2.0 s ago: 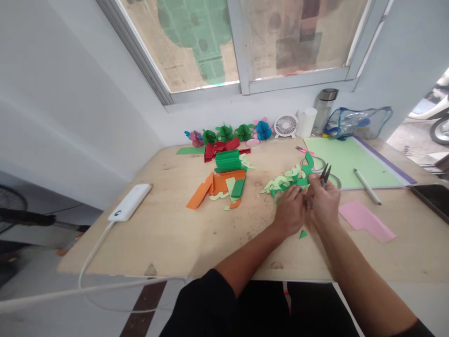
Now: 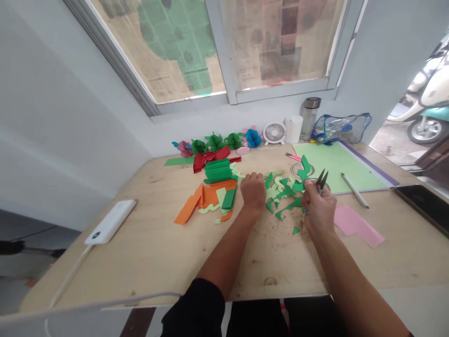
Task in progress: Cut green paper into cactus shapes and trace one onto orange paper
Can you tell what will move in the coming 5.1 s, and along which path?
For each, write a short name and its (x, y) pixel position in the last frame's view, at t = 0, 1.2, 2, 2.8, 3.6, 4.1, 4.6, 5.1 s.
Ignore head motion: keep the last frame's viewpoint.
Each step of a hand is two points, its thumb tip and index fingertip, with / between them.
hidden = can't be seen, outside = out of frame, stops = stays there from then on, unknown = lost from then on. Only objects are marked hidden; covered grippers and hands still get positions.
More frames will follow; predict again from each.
small dark scissors: (321, 183) (324, 181) (333, 182) (340, 181) (331, 182) stops
bunch of dark green paper scraps: (302, 178) (305, 176) (312, 174) (320, 172) (311, 174) (310, 174) (309, 177) (310, 178)
pile of pale green paper cutouts: (276, 187) (276, 189) (279, 190) (265, 189) (270, 187) (263, 188) (258, 187) (258, 187)
left hand: (260, 183)/(261, 182) (282, 185)/(281, 181) (276, 172)/(276, 171) (297, 191)/(301, 189) (265, 199)/(275, 189) (251, 190)/(256, 188) (275, 208)/(272, 207) (278, 207)/(277, 203)
right hand: (305, 179)/(308, 185) (307, 178)/(312, 185) (315, 177)/(322, 185) (321, 176)/(326, 184) (313, 176)/(320, 186) stops

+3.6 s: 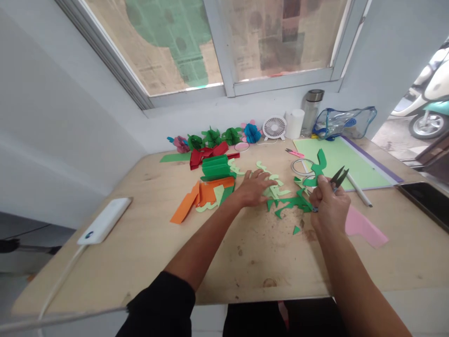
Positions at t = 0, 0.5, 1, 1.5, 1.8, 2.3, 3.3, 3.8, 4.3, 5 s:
small dark scissors: (337, 181) (335, 180) (334, 180) (335, 181) (335, 182) (340, 181) (343, 181) (308, 182) (296, 188) (290, 187)
folded green paper strip: (227, 195) (227, 195) (227, 195) (227, 195) (227, 195) (227, 195) (227, 195) (227, 195) (232, 197) (241, 201)
bunch of dark green paper scraps: (316, 172) (314, 172) (313, 175) (314, 176) (313, 177) (318, 177) (320, 175) (289, 183) (284, 186) (299, 197)
pile of pale green paper cutouts: (270, 185) (263, 186) (258, 185) stops
left hand: (265, 198)/(275, 187) (251, 188)/(256, 186) (276, 207)/(272, 205) (278, 205)/(277, 202) (276, 208)/(276, 208) (300, 189)/(299, 192) (305, 198)/(309, 196) (226, 195)/(223, 195) unknown
right hand: (318, 175)/(324, 185) (317, 175)/(322, 184) (316, 176)/(322, 184) (317, 176)/(323, 184) (316, 177)/(322, 185) (320, 176)/(326, 184) (322, 174)/(327, 184) (291, 184)/(297, 191) (281, 190)/(286, 196) (274, 191)/(283, 197)

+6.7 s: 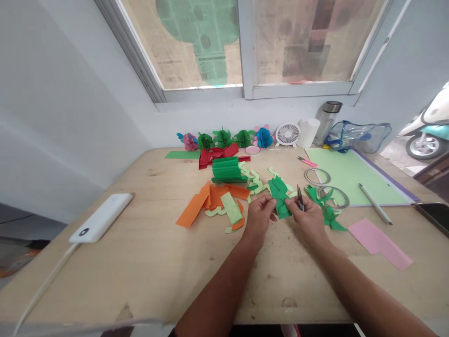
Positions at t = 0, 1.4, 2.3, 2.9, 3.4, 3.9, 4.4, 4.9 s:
small dark scissors: (300, 198) (297, 198) (282, 218) stops
folded green paper strip: (280, 197) (273, 193) (257, 191) stops
left hand: (279, 199)/(278, 205) (276, 195)/(270, 202) (270, 195)/(267, 196) (273, 194)/(271, 201) (273, 195)/(271, 202) (274, 194)/(271, 203) (274, 195)/(270, 205) (274, 195)/(271, 201)
right hand: (285, 199)/(291, 207) (283, 201)/(290, 211) (280, 202)/(273, 217) stops

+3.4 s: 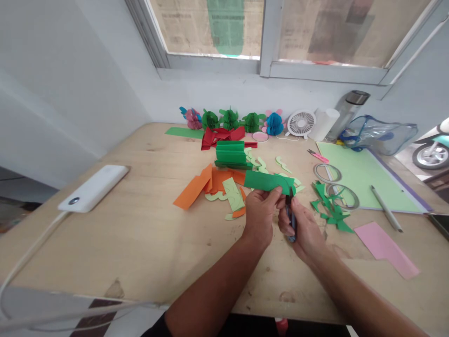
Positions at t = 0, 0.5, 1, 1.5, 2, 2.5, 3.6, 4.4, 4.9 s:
left hand: (286, 187)/(282, 194) (287, 186)/(281, 196) (286, 188)/(281, 198) (286, 188)/(282, 194) (284, 188)/(279, 190) (289, 189)/(284, 200) (289, 192)/(282, 204) (291, 194)/(285, 201) (288, 194)/(282, 204)

